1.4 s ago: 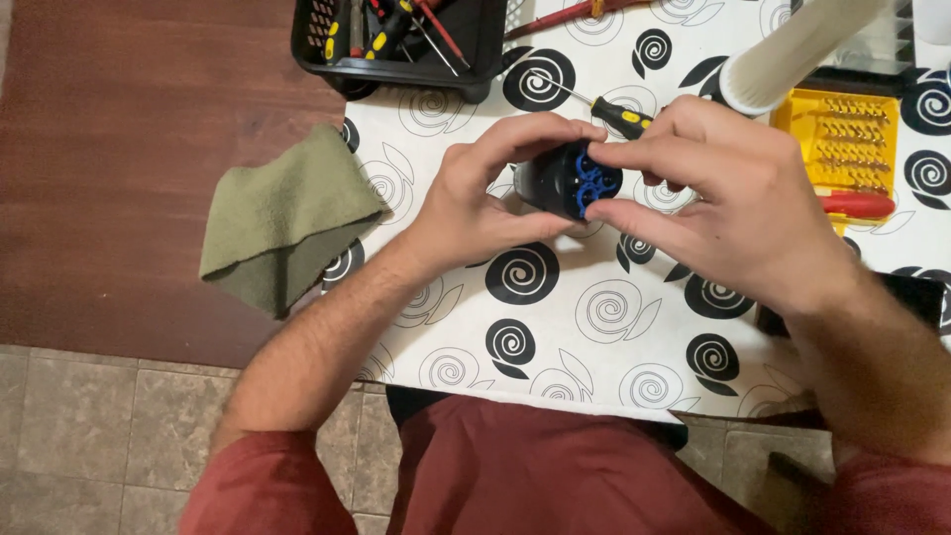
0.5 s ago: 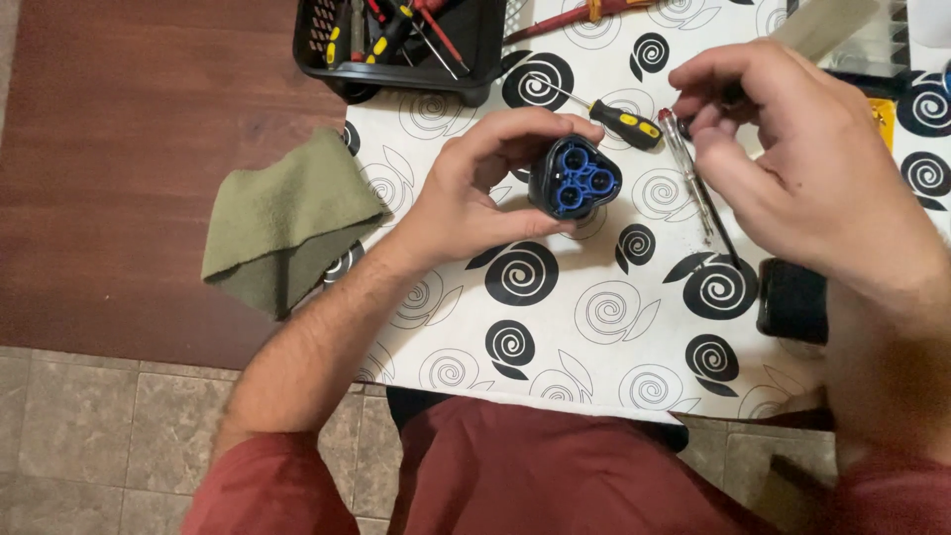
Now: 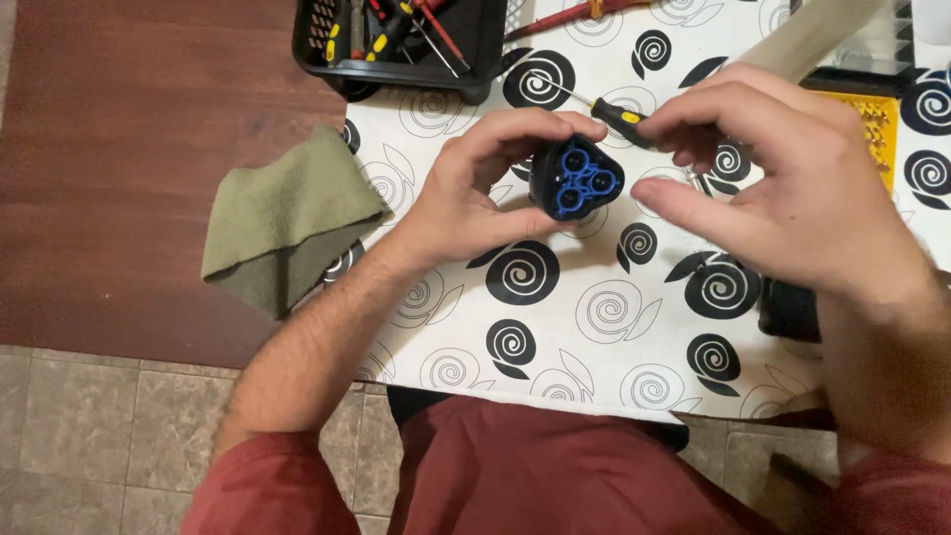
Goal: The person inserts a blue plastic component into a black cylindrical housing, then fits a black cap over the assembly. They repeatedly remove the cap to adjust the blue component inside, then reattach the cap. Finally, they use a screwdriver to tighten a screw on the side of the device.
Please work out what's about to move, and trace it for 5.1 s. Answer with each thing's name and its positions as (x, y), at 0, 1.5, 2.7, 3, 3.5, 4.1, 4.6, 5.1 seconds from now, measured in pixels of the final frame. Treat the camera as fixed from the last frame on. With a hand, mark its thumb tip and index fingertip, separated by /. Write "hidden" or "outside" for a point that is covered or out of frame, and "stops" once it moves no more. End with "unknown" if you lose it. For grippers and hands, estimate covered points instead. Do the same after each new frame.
black electric shaver body: (572, 177) (571, 183) (561, 192) (560, 194) (566, 192) (567, 196) (569, 191) (575, 188)
blue three-ring plastic retainer: (584, 178) (586, 187) (585, 170) (595, 165) (598, 185) (603, 189) (601, 186) (642, 165)
left hand: (574, 219)/(569, 134) (576, 216)/(569, 133) (574, 236)/(564, 151) (580, 238)/(574, 154) (581, 247)/(568, 152) (584, 250)/(574, 156) (583, 244)/(575, 151) (588, 240)/(575, 147)
right hand: (637, 178)/(651, 131) (601, 212)/(617, 131) (602, 222)/(594, 181) (603, 214)/(589, 183) (607, 205)/(608, 161) (589, 211)/(602, 146) (587, 239)/(601, 126) (626, 165)/(676, 158)

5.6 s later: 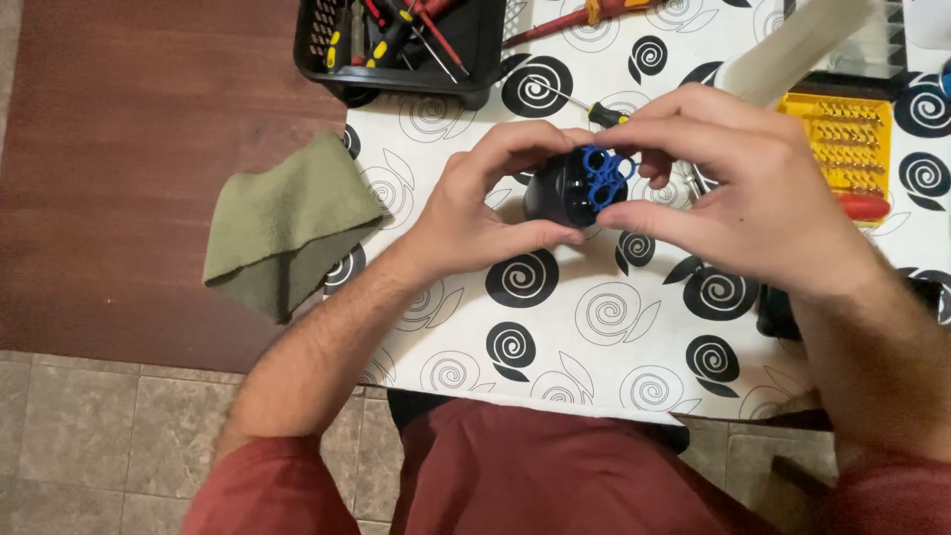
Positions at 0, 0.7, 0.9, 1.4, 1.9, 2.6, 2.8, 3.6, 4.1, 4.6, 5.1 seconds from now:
blue three-ring plastic retainer: (606, 174) (593, 179) (595, 184) (596, 188) (601, 195) (606, 196) (599, 189) (588, 176) (590, 184) stops
left hand: (581, 243)/(567, 144) (582, 240)/(564, 145) (581, 241)/(563, 143) (581, 247)/(565, 145) (584, 248)/(577, 151) (580, 243)/(571, 147) (577, 243)/(561, 138) (574, 225)/(551, 130) (578, 230)/(559, 141) stops
right hand: (596, 218)/(596, 136) (605, 169)/(613, 156) (586, 205)/(594, 142) (602, 185)/(592, 137) (598, 223)/(590, 156) (579, 231)/(587, 152) (592, 223)/(591, 136) (627, 176)/(636, 138) (583, 209)/(602, 146) (577, 226)/(617, 148) (578, 220)/(619, 142)

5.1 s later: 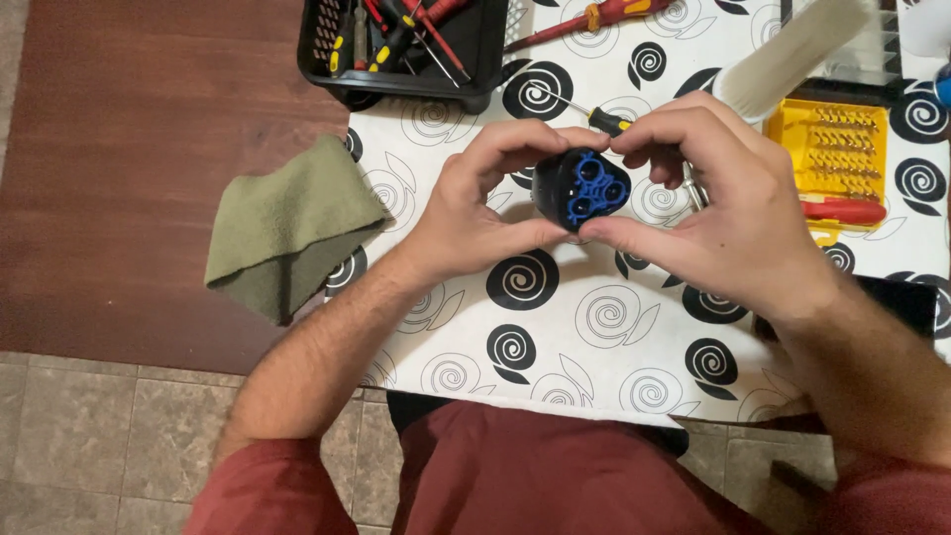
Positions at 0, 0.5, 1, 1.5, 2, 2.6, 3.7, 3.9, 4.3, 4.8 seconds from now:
black electric shaver body: (574, 187) (567, 187) (571, 186) (572, 190) (580, 206) (541, 235) (536, 242) stops
blue three-ring plastic retainer: (594, 187) (592, 185) (594, 185) (594, 189) (593, 209) (549, 240) (546, 251) stops
left hand: (580, 228)/(561, 148) (586, 236)/(566, 155) (585, 236)/(564, 149) (585, 241)/(571, 156) (572, 261)/(573, 154) (516, 251)/(553, 172) (503, 258)/(563, 182) stops
right hand: (580, 223)/(621, 146) (584, 198)/(595, 158) (584, 202)/(597, 150) (585, 209)/(595, 157) (638, 269)/(650, 135) (670, 181)/(663, 128) (554, 285)/(586, 218) (554, 292)/(585, 215) (562, 282)/(592, 203) (586, 225)/(584, 218)

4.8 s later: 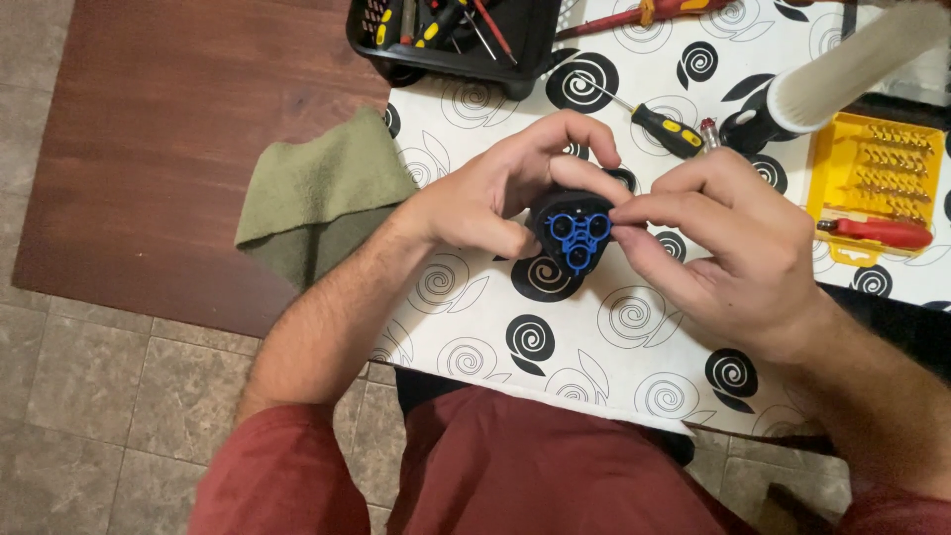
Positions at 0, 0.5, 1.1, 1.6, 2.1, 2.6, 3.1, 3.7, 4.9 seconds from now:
black electric shaver body: (569, 232) (570, 232) (573, 232) (573, 228) (572, 221) (562, 179) (585, 190) (604, 217) (610, 215)
blue three-ring plastic retainer: (578, 238) (580, 240) (578, 241) (578, 237) (578, 229) (570, 187) (607, 201) (613, 220) (668, 167)
left hand: (537, 246)/(605, 168) (538, 248)/(609, 171) (537, 247)/(605, 169) (541, 247)/(599, 167) (541, 245)/(598, 159) (538, 205)/(573, 119) (574, 232)/(589, 143) (588, 258)/(598, 150) (591, 247)/(610, 153)
right hand: (619, 219)/(619, 210) (617, 216)/(620, 208) (627, 212)/(634, 196) (728, 161)/(703, 140) (684, 158)/(683, 133) (670, 172)/(670, 153) (665, 232)/(650, 186) (626, 273)/(660, 162) (697, 156)/(728, 135)

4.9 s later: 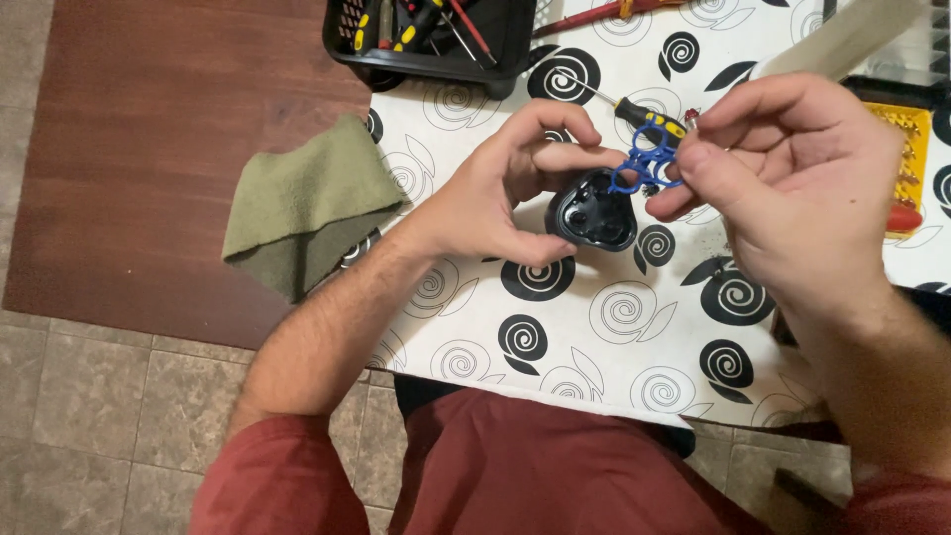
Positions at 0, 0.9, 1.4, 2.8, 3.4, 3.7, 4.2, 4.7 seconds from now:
black electric shaver body: (591, 211) (593, 206) (593, 206) (583, 185) stops
blue three-ring plastic retainer: (648, 160) (641, 169) (640, 168) (601, 187) stops
left hand: (575, 244)/(588, 150) (577, 240)/(586, 145) (576, 240)/(585, 147) (584, 223)/(580, 137) stops
right hand: (675, 148)/(706, 126) (666, 153)/(686, 150) (666, 157)/(686, 150) (629, 175)/(618, 168) (606, 205)/(625, 167) (618, 199)/(616, 177) (612, 207)/(627, 151) (620, 198)/(631, 160)

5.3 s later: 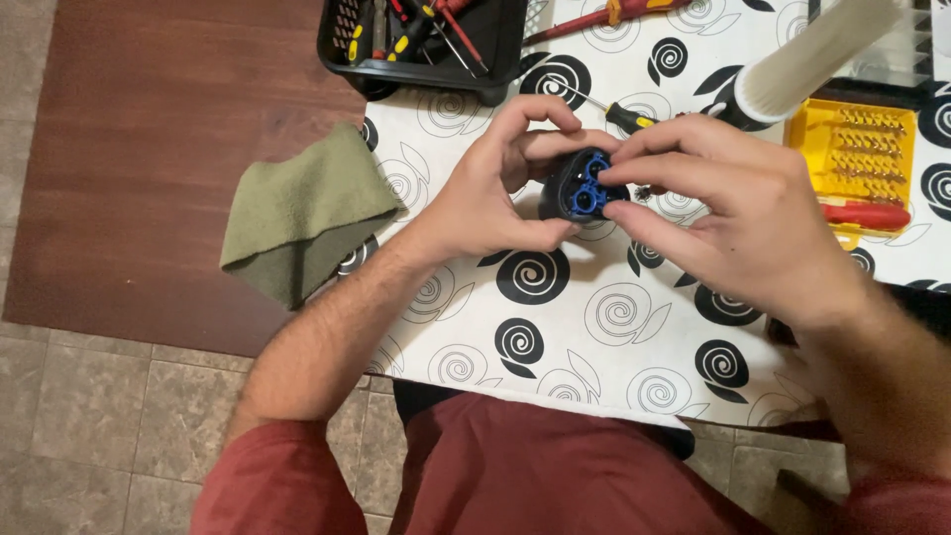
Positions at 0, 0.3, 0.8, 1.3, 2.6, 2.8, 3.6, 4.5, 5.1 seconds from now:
black electric shaver body: (580, 186) (577, 187) (578, 191) (573, 187) (572, 190) (574, 189) (581, 198) (575, 186) (544, 170)
blue three-ring plastic retainer: (593, 186) (583, 182) (584, 185) (581, 174) (580, 178) (583, 185) (589, 189) (579, 169) (551, 153)
left hand: (580, 225)/(571, 136) (572, 221)/(562, 136) (570, 222)/(573, 154) (568, 212)/(572, 147) (568, 227)/(578, 138) (575, 233)/(588, 148) (580, 213)/(602, 153) (564, 194)/(581, 134) (540, 176)/(550, 116)
right hand: (608, 202)/(604, 176) (663, 128)/(666, 110) (648, 191)/(639, 147) (643, 211)/(635, 167) (599, 186)/(591, 169) (593, 194)/(588, 179) (655, 165)/(649, 136) (613, 189)/(602, 163) (601, 184)/(584, 162)

